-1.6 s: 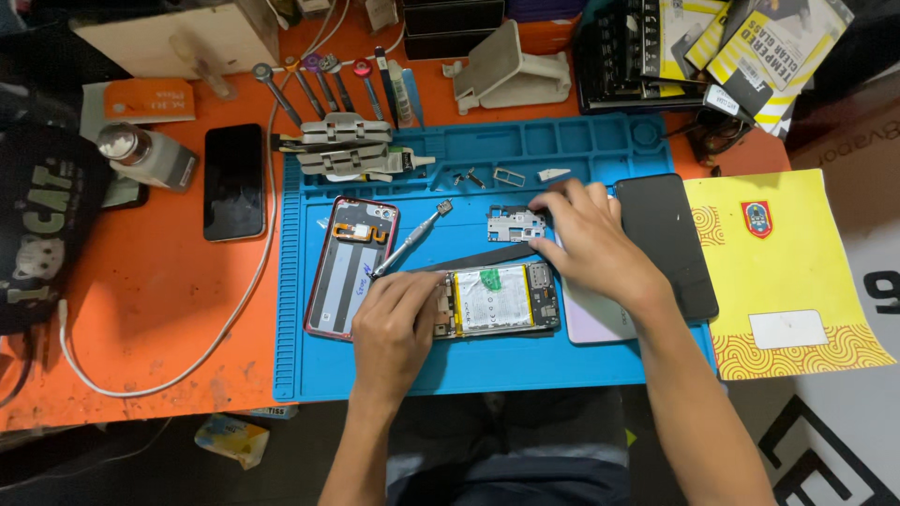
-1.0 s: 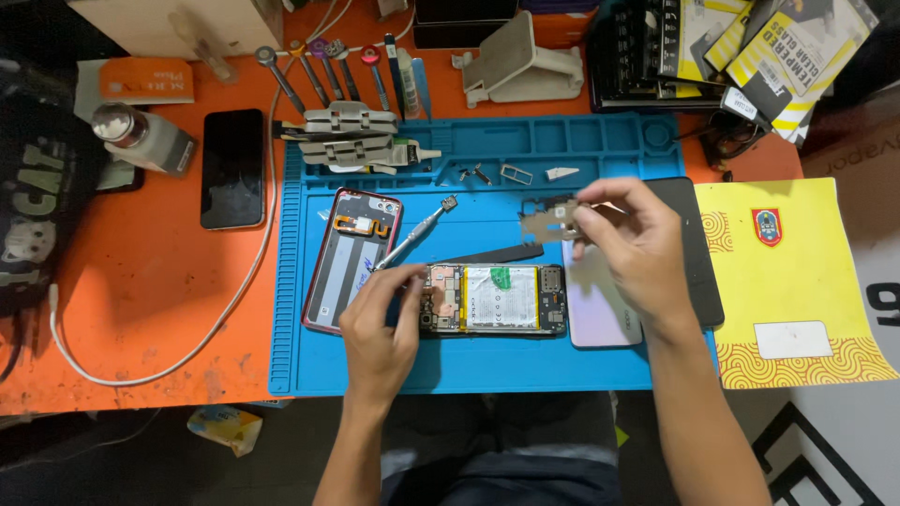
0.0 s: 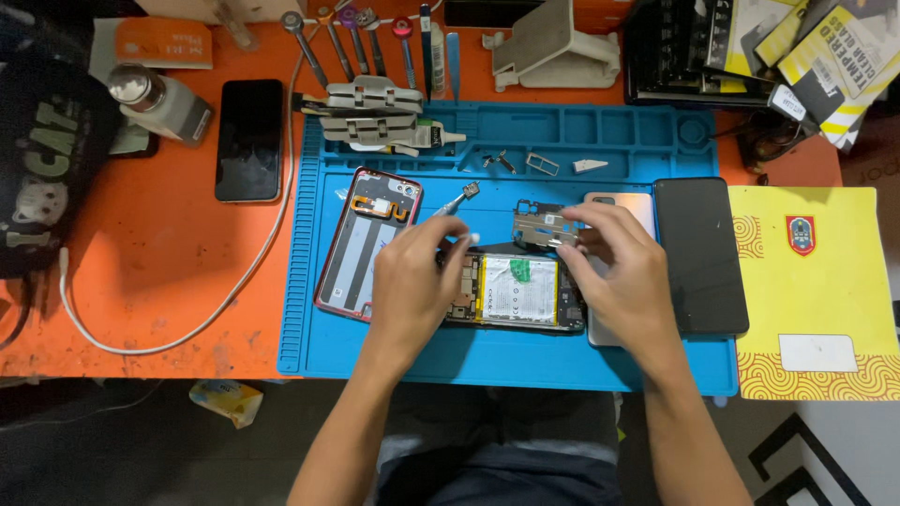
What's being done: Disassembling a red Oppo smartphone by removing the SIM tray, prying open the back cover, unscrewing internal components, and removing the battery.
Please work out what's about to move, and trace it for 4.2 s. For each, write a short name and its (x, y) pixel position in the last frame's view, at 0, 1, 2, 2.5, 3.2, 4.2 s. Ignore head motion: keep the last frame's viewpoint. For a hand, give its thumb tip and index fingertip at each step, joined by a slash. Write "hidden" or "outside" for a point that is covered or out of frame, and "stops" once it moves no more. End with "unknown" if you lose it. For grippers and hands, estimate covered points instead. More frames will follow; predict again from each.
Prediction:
opened Oppo phone chassis: (509, 291) (515, 277) (516, 317) (514, 315) (519, 322) (517, 323)
silver phone battery with yellow edge: (517, 290) (530, 289) (515, 327) (513, 325) (517, 335) (516, 337)
small white nozzle cap: (468, 238) (461, 219) stops
left hand: (464, 249)/(468, 237) (442, 319)/(421, 294) (507, 334)/(510, 292) (502, 331)/(502, 273) (504, 339)/(499, 280) (508, 344)/(499, 281)
right hand: (566, 255)/(566, 219) (511, 339)/(563, 270) (556, 291)/(548, 289) (542, 312)/(553, 295) (565, 309)/(571, 290) (528, 265)/(526, 263)

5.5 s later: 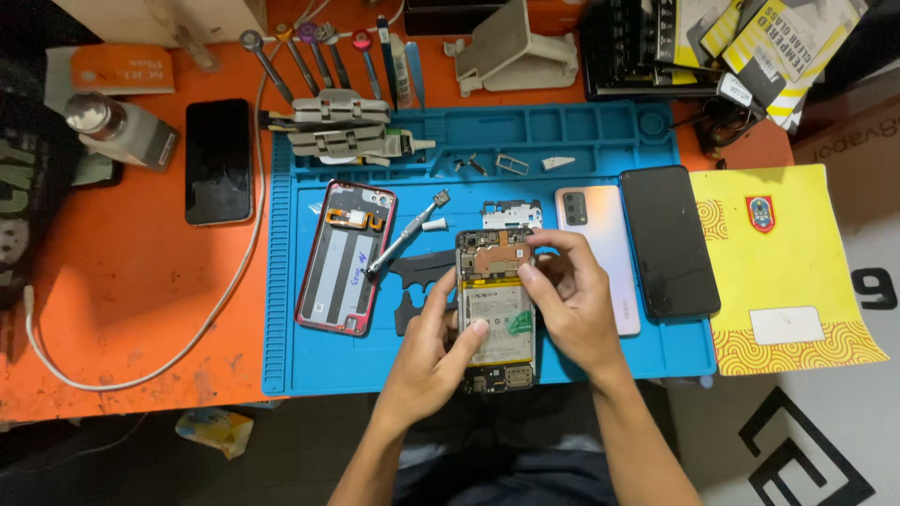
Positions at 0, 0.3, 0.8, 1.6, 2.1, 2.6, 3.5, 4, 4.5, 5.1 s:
opened Oppo phone chassis: (498, 311) (497, 310) (501, 312) (501, 310) (498, 307) (499, 306) (515, 297) (513, 292) (515, 296) (516, 299)
silver phone battery with yellow edge: (498, 320) (497, 321) (501, 324) (501, 321) (499, 319) (499, 316) (512, 310) (509, 297) stops
left hand: (484, 330)/(472, 272) (484, 329)/(473, 273) (490, 332)/(478, 274) (492, 327)/(482, 273) (486, 325)/(476, 270) (488, 322)/(476, 268) (499, 318)/(470, 279) (537, 321)/(523, 322) (528, 325)/(510, 334) (521, 325)/(507, 337)
right hand: (525, 276)/(528, 255) (518, 276)/(512, 250) (521, 275)/(509, 254) (512, 248)/(508, 252) (516, 285)/(532, 228) (518, 290)/(538, 230) (538, 297)/(541, 241) (539, 297)/(520, 257) (534, 308)/(518, 256) (533, 309)/(515, 256)

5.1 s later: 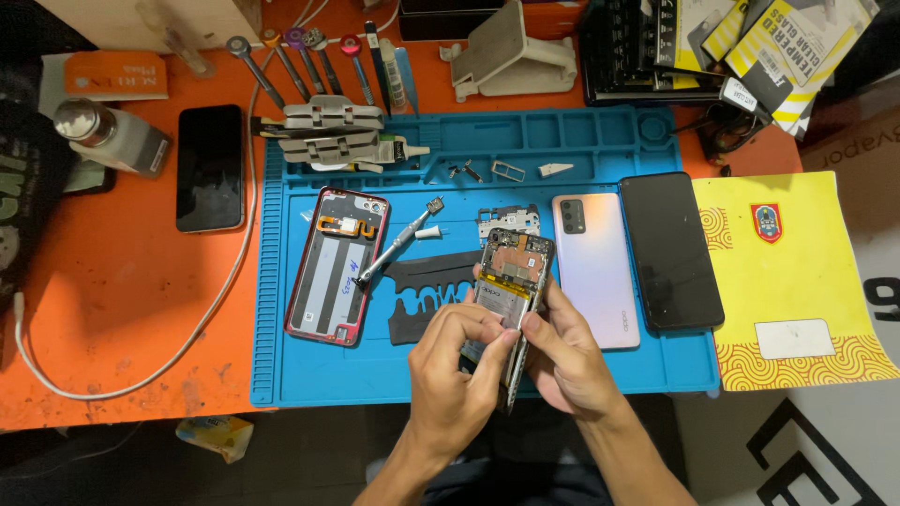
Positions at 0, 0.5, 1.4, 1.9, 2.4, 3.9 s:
opened Oppo phone chassis: (509, 309) (510, 322) (542, 318) (551, 338) (500, 321) (498, 321)
silver phone battery with yellow edge: (498, 315) (464, 323) (459, 315) (443, 311) (449, 312) (436, 318)
left hand: (511, 338)/(497, 350) (449, 323)/(440, 327) (453, 330)/(484, 331) (444, 322)/(447, 299) (449, 322)/(441, 310) (435, 331)/(432, 316)
right hand: (525, 321)/(508, 264) (538, 319)/(522, 274) (557, 320)/(535, 278) (562, 332)/(550, 289) (505, 311)/(529, 249) (541, 317)/(540, 289)

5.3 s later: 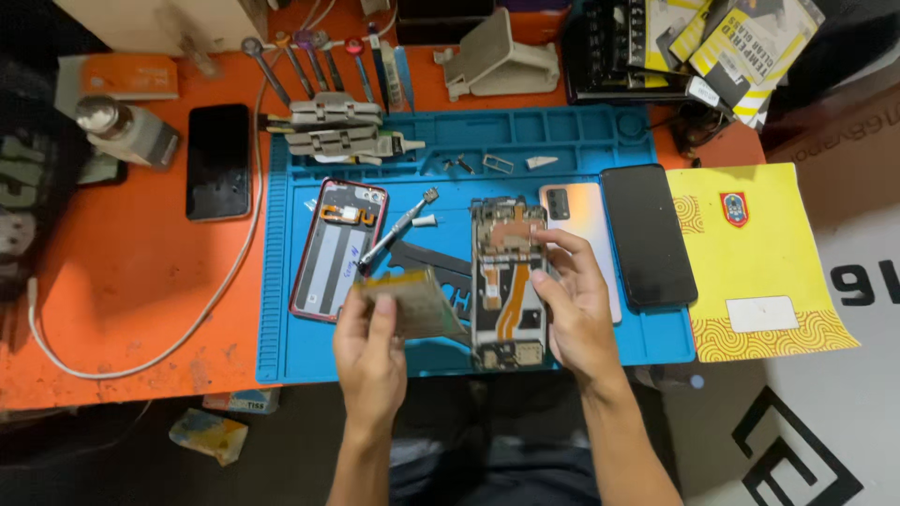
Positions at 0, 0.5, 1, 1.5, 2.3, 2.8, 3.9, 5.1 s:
opened Oppo phone chassis: (509, 285) (499, 286) (504, 283) (510, 281) (499, 293) (488, 296) (489, 310) (485, 303)
silver phone battery with yellow edge: (415, 305) (478, 298) (501, 299) (506, 293) (497, 308) (489, 309) (490, 324) (486, 316)
left hand: (384, 308)/(396, 306) (481, 313)/(463, 261) (502, 315)/(478, 263) (509, 304)/(468, 267) (472, 309)/(477, 305) (462, 293)/(475, 285) (493, 279)/(488, 296) (484, 280)/(486, 276)
right hand: (536, 276)/(537, 245) (523, 292)/(530, 251) (515, 304)/(532, 251) (524, 297)/(541, 250) (523, 302)/(528, 253) (513, 311)/(509, 262) (503, 302)/(507, 300) (511, 317)/(497, 292)

